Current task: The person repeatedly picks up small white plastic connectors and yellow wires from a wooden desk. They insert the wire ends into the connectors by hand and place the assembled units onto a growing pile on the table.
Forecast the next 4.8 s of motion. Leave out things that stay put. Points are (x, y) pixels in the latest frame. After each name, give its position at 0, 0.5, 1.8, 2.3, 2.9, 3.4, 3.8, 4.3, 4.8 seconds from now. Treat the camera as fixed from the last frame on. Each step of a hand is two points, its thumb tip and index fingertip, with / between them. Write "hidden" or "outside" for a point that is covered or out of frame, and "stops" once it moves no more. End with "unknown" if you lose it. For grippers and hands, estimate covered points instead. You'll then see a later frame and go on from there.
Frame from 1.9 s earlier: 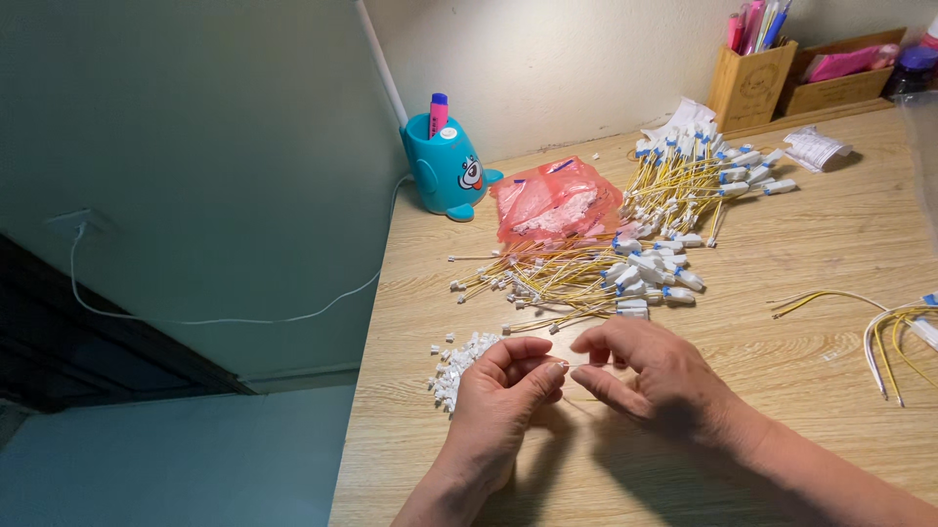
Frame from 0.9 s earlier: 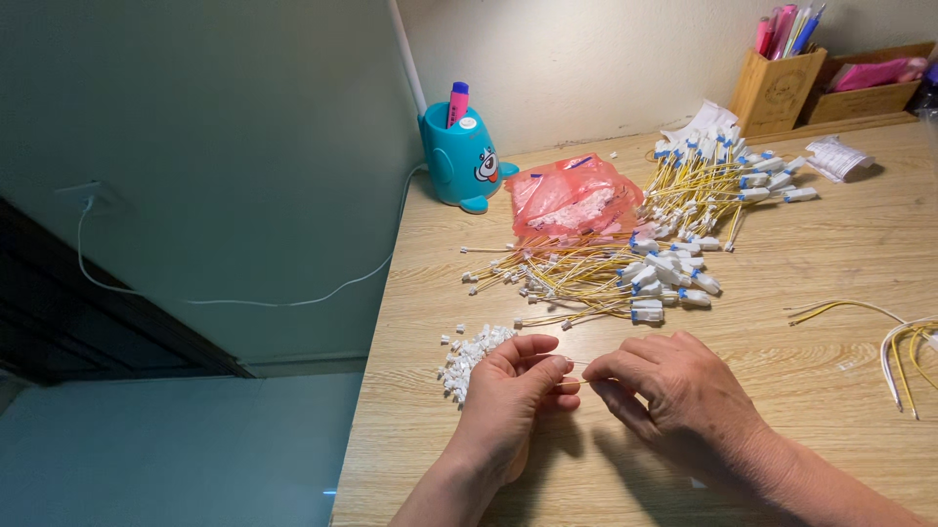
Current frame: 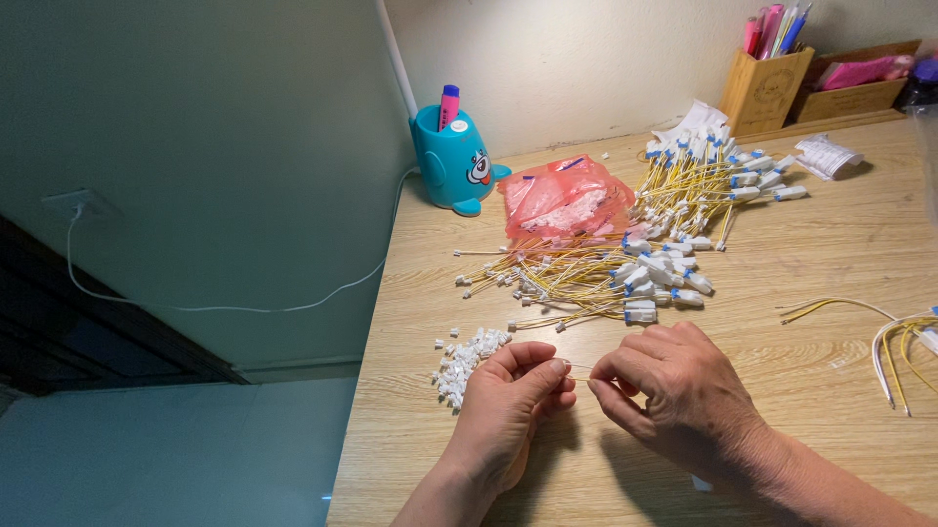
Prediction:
left hand: (566, 365)/(552, 353) (568, 368)/(549, 357) (568, 373)/(556, 358) (570, 375)/(557, 356) (573, 375)/(563, 358) (572, 374)/(572, 360) (575, 375)/(570, 360) (575, 369)/(579, 363) (572, 371)/(578, 366)

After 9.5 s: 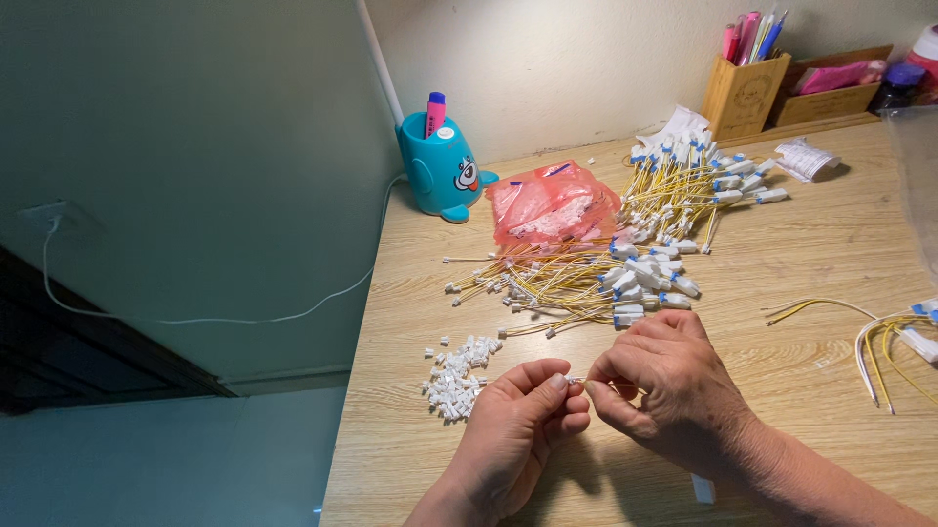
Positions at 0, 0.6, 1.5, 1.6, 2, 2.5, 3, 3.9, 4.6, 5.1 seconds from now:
yellow and white wire pair with blue-white plug: (638, 391) (634, 396) (630, 368) (620, 355) (585, 325) (596, 341) (597, 340) (585, 314) (576, 322) (576, 322)
small white connector: (570, 378) (573, 382) (566, 371) (546, 362) (509, 343) (522, 355) (518, 357) (513, 334) hidden hidden
left hand: (565, 377)/(567, 369) (569, 380)/(567, 371) (561, 372)/(564, 360) (540, 363)/(547, 348) (501, 345)/(506, 333) (519, 355)/(511, 340) (517, 355)/(499, 337) (511, 341)/(487, 322) (510, 357)/(500, 332) (514, 363)/(511, 339)
right hand: (589, 380)/(605, 393) (592, 383)/(603, 397) (588, 385)/(592, 353) (598, 393)/(594, 328) (644, 339)/(613, 338) (662, 341)/(646, 323) (655, 341)/(654, 289) (639, 309)/(633, 290) (908, 297)/(884, 294) (908, 299)/(889, 308)

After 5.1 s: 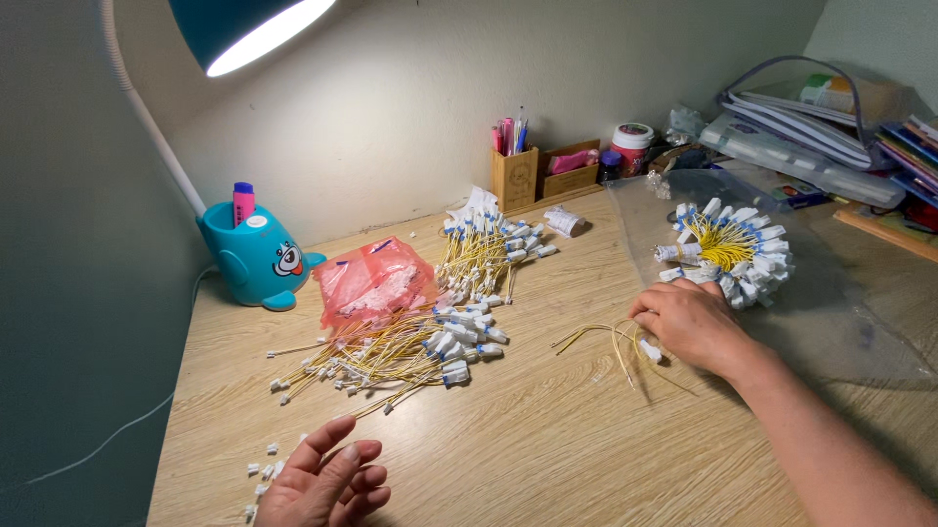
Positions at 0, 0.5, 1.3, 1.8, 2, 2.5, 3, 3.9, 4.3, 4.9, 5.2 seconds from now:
yellow and white wire pair with blue-white plug: (619, 328) (577, 296) (477, 394) (444, 463) (444, 468) (435, 444) (457, 452) (451, 473) (454, 475) (462, 459) (461, 457)
small white connector: hidden hidden hidden hidden hidden hidden hidden hidden hidden (337, 430) (388, 454)
left hand: (355, 449)/(351, 424) (379, 449)/(383, 428) (394, 446)/(423, 426) (419, 468)/(429, 486) (422, 482)/(424, 493) (393, 478)/(394, 494) (387, 489)/(401, 468) (293, 446)/(290, 418) (334, 442)/(327, 426) (346, 429)/(338, 434) (395, 455)/(389, 434)
right hand: (638, 315)/(632, 323) (599, 301)/(596, 301) (499, 389)/(490, 386) (484, 460)/(457, 424) (495, 436)/(468, 407) (501, 392)/(487, 379) (502, 413)/(494, 402) (427, 474)/(429, 474) (427, 476)/(430, 482) (427, 461)/(431, 468) (428, 454)/(428, 464)

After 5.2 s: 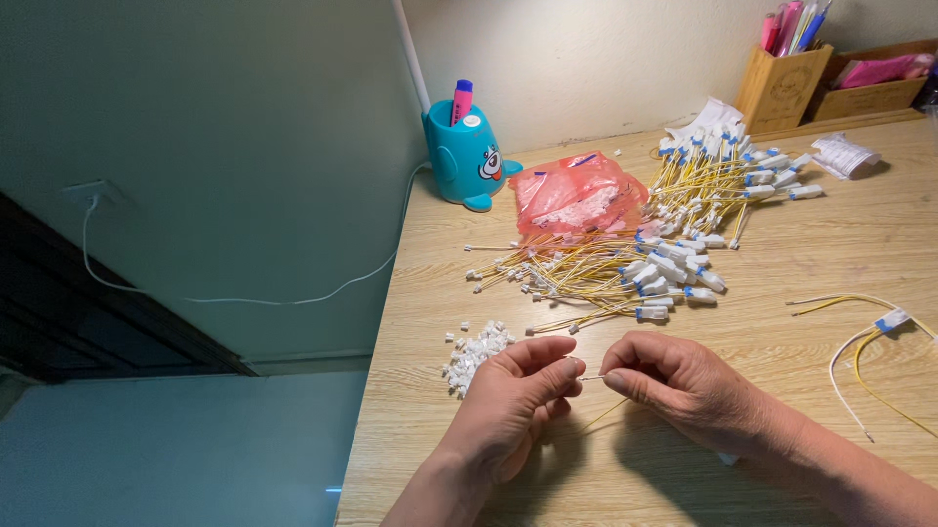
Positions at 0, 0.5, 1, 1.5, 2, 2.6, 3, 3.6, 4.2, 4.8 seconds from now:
small white connector: (573, 363) (578, 365) (583, 370) (576, 362) (579, 364) (583, 362) (586, 368) (592, 380) (595, 382) (586, 371)
left hand: (582, 366)/(574, 346) (579, 369)/(575, 355) (589, 369)/(572, 362) (578, 364)/(572, 356) (580, 365)/(574, 351) (579, 359)/(584, 368) (582, 362)/(588, 374) (590, 374)/(592, 386) (593, 373)/(598, 392) (585, 362)/(589, 381)

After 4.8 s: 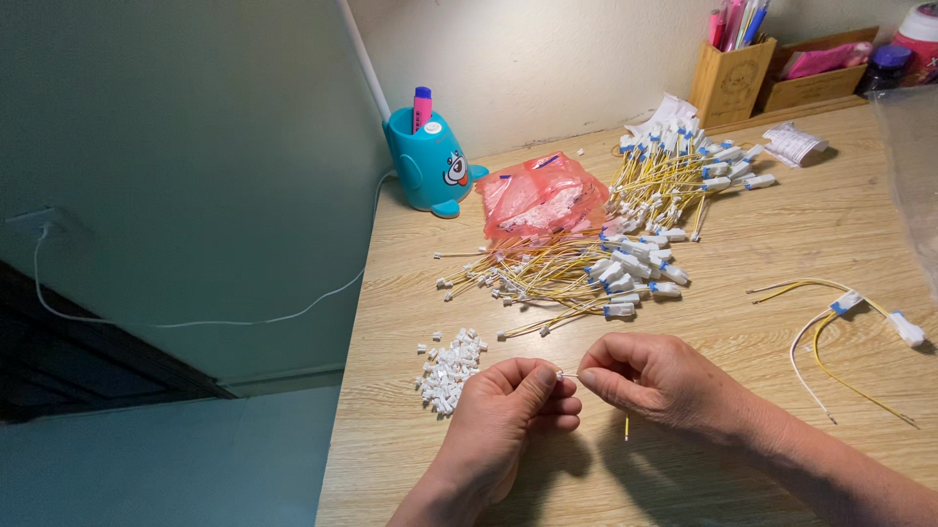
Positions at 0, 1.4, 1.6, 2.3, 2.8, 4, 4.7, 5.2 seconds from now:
yellow and white wire pair with blue-white plug: (627, 386) (612, 368) (613, 371) (618, 386) stops
right hand: (587, 379)/(589, 389) (599, 379)/(595, 378) (592, 378)/(591, 380) (566, 386)/(578, 390) (579, 374)/(587, 377) (575, 370)/(583, 377) (582, 357)/(588, 380) (580, 356)/(584, 382)

